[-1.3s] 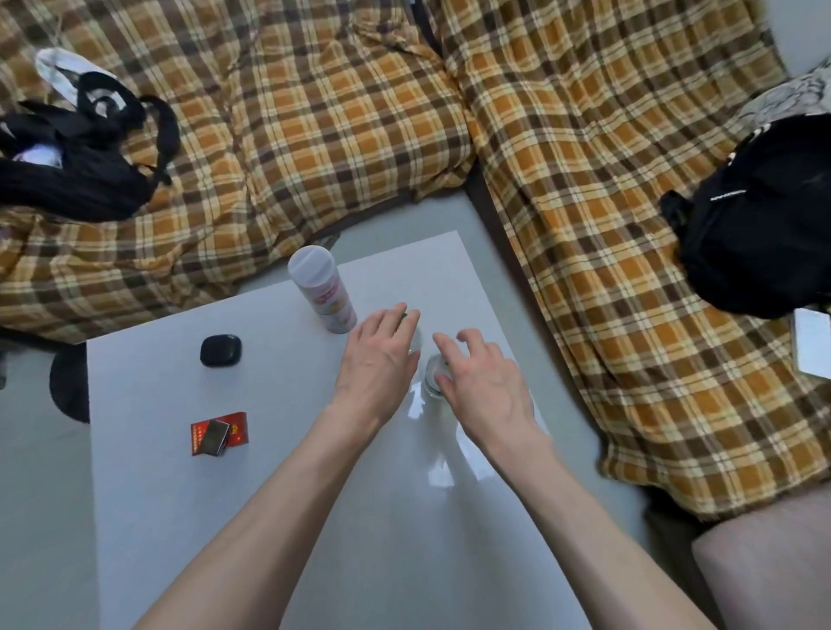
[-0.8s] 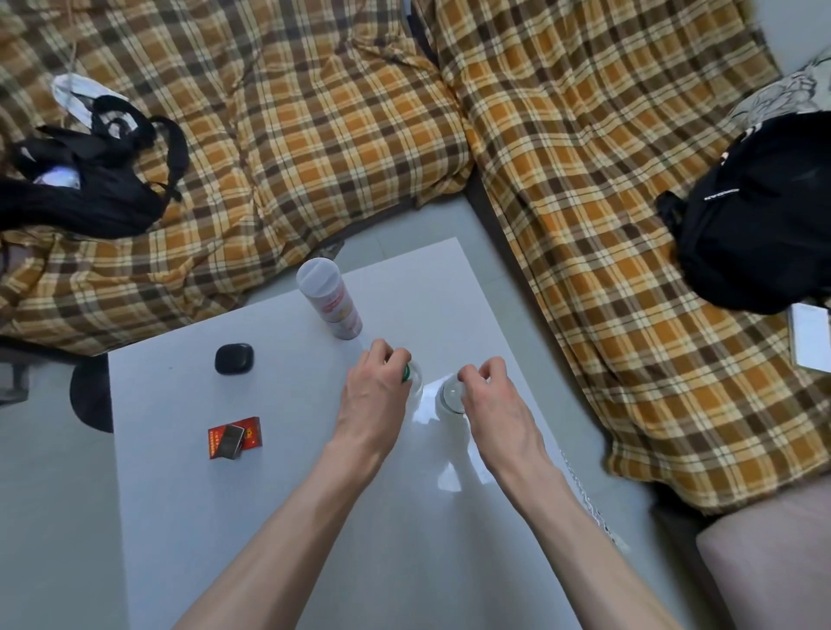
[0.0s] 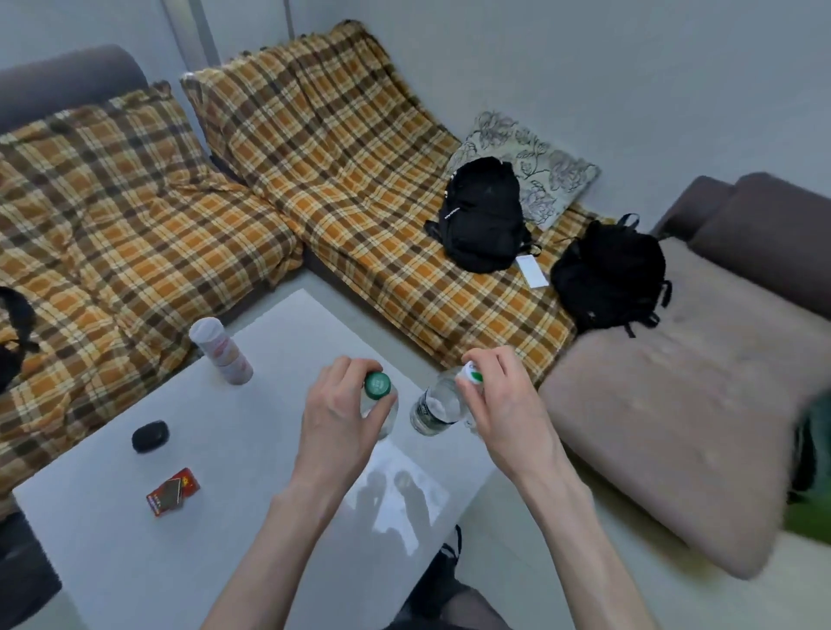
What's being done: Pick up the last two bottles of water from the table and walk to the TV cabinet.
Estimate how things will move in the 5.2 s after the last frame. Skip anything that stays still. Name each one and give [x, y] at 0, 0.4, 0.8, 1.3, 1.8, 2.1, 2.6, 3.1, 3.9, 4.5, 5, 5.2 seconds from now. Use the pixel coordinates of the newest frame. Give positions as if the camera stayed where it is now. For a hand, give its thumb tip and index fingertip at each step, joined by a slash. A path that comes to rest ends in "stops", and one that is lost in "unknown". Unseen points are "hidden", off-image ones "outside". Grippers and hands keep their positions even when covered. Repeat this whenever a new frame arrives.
water bottle with green cap: [379, 408] [597, 476] outside outside outside outside outside outside outside outside outside outside
water bottle with white and green cap: [443, 403] [713, 516] outside outside outside outside outside outside outside outside outside outside
left hand: [390, 394]/[379, 380] [617, 455]/[610, 429] outside outside outside outside outside outside outside outside outside outside
right hand: [464, 376]/[466, 361] [735, 477]/[739, 468] outside outside outside outside outside outside outside outside outside outside

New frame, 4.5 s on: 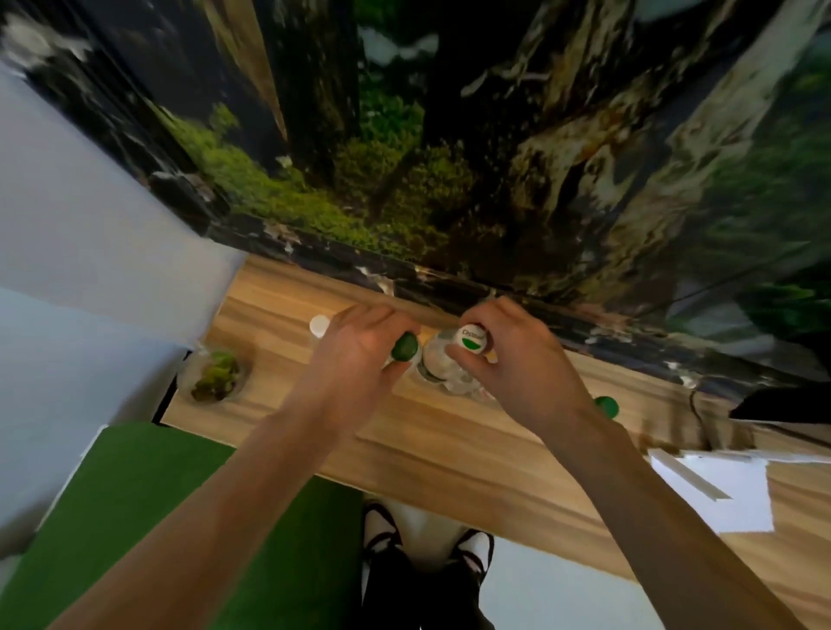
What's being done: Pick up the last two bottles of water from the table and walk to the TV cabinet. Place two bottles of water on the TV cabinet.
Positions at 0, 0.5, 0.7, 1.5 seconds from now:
water bottle with white and green cap: [445, 355] [429, 356] [427, 357] [421, 359]
right hand: [448, 347]/[458, 329] [426, 356]/[429, 337] [425, 358]/[428, 340] [413, 361]/[422, 329]

